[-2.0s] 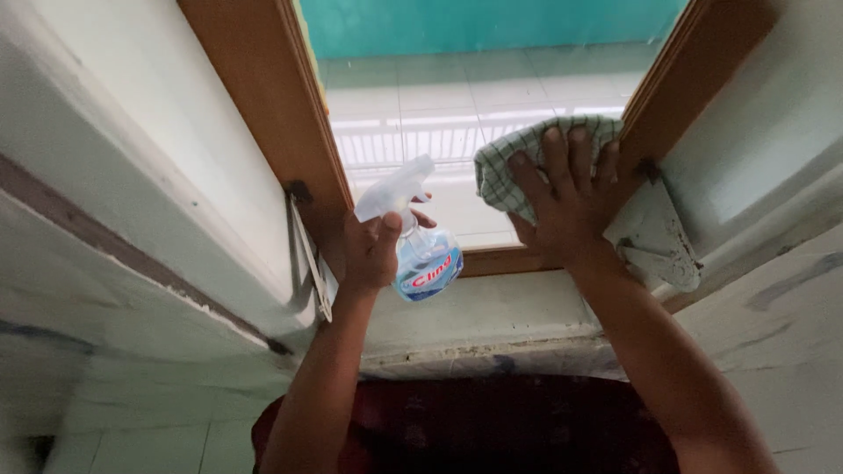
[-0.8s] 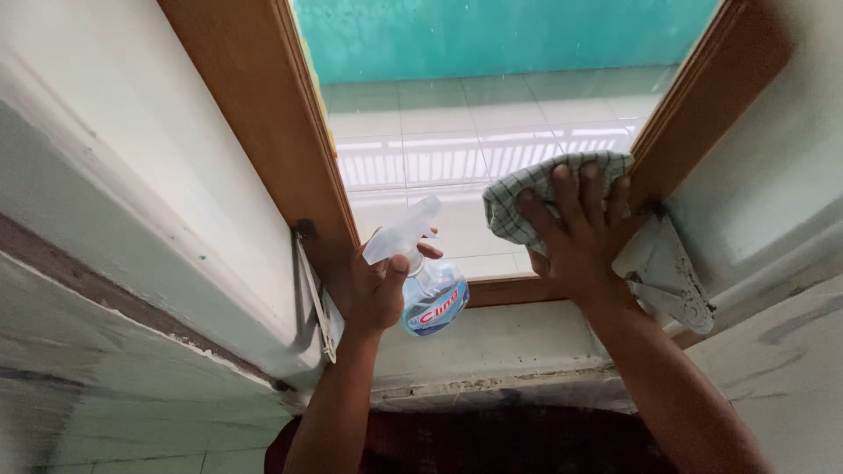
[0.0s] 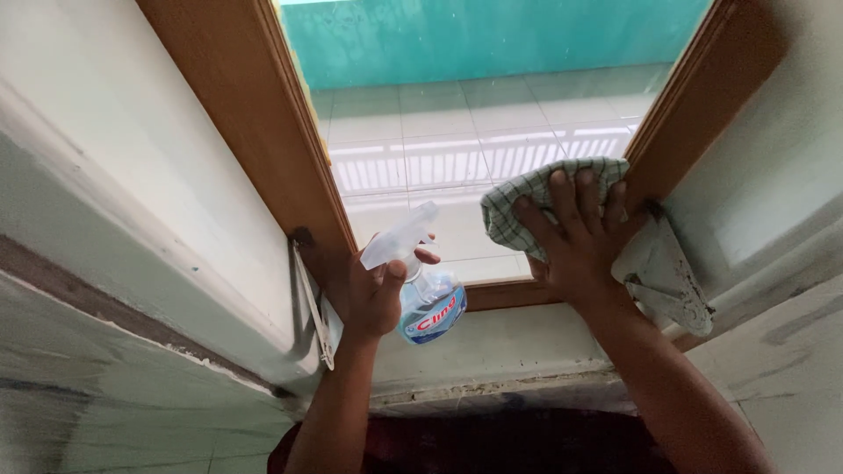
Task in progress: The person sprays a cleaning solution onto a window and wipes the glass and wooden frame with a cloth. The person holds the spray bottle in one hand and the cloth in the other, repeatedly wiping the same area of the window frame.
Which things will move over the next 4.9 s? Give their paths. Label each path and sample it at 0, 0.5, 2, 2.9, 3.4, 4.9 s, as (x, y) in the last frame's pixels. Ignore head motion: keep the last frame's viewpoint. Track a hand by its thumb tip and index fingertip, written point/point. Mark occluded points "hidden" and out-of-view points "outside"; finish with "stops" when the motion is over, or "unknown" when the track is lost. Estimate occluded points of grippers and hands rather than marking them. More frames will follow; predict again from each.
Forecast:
green checkered cloth: (547, 201) (531, 207) (545, 203) (526, 223) stops
right hand: (525, 248)/(511, 199) (519, 247)/(499, 206) (527, 249)/(510, 203) (511, 257)/(489, 225) (512, 253)/(497, 217) (511, 247)/(492, 218)

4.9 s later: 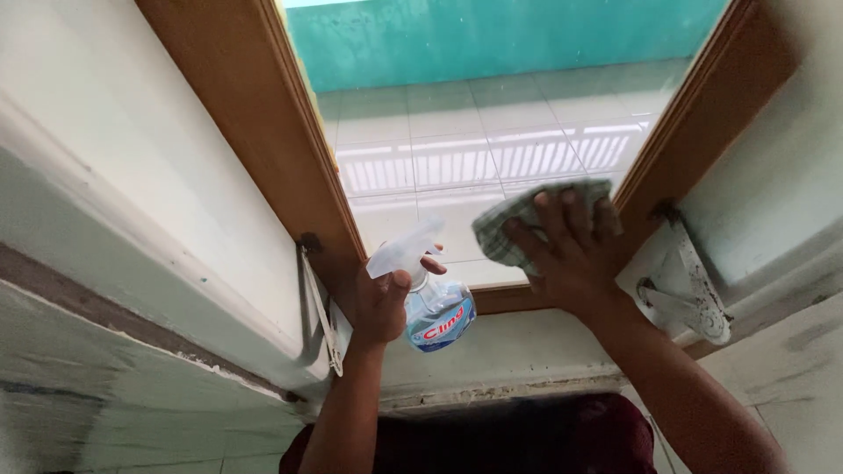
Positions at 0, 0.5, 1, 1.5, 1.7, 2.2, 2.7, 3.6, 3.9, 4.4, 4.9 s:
clear Cling spray bottle: (427, 288) (428, 289) (427, 289) (428, 289) (429, 290) (428, 281) (431, 274) stops
green checkered cloth: (537, 221) (533, 229) (545, 222) (556, 212) (537, 223) (560, 205) (555, 223) (552, 228) (551, 231) (546, 237) (556, 219)
left hand: (401, 275)/(431, 247) (403, 275)/(430, 246) (403, 275)/(428, 244) (402, 276)/(429, 245) (403, 276)/(429, 244) (401, 267)/(432, 249) (400, 265)/(438, 267) (398, 274)/(401, 233) (400, 268)/(418, 238) (406, 270)/(417, 236) (409, 270)/(424, 240)
right hand: (523, 250)/(504, 221) (506, 262)/(497, 224) (506, 260)/(510, 217) (529, 252)/(521, 206) (522, 256)/(502, 224) (532, 234)/(534, 194) (517, 260)/(533, 215) (538, 240)/(541, 222) (537, 244)/(543, 226) (528, 265)/(551, 235) (525, 271)/(553, 219)

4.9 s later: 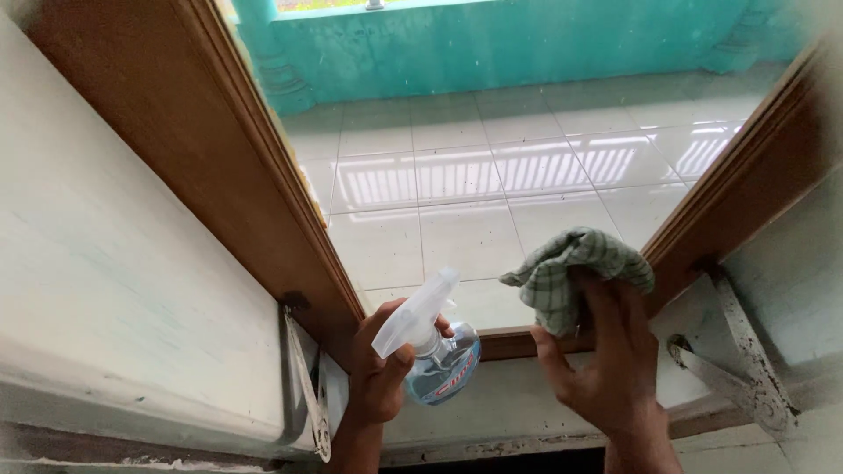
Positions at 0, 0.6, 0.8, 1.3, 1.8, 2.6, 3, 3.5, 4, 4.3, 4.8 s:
green checkered cloth: (578, 274) (598, 264) (560, 286) (563, 286) (572, 283) (560, 287) (579, 279) (595, 271) (597, 271) (571, 288) (588, 276)
right hand: (542, 331)/(576, 275) (570, 294)/(591, 257) (549, 328)/(554, 286) (552, 321)/(552, 286) (553, 313)/(568, 279) (559, 331)/(553, 287) (555, 305)/(567, 276) (571, 310)/(594, 267) (573, 302)/(596, 269) (546, 318)/(570, 288) (569, 313)/(592, 268)

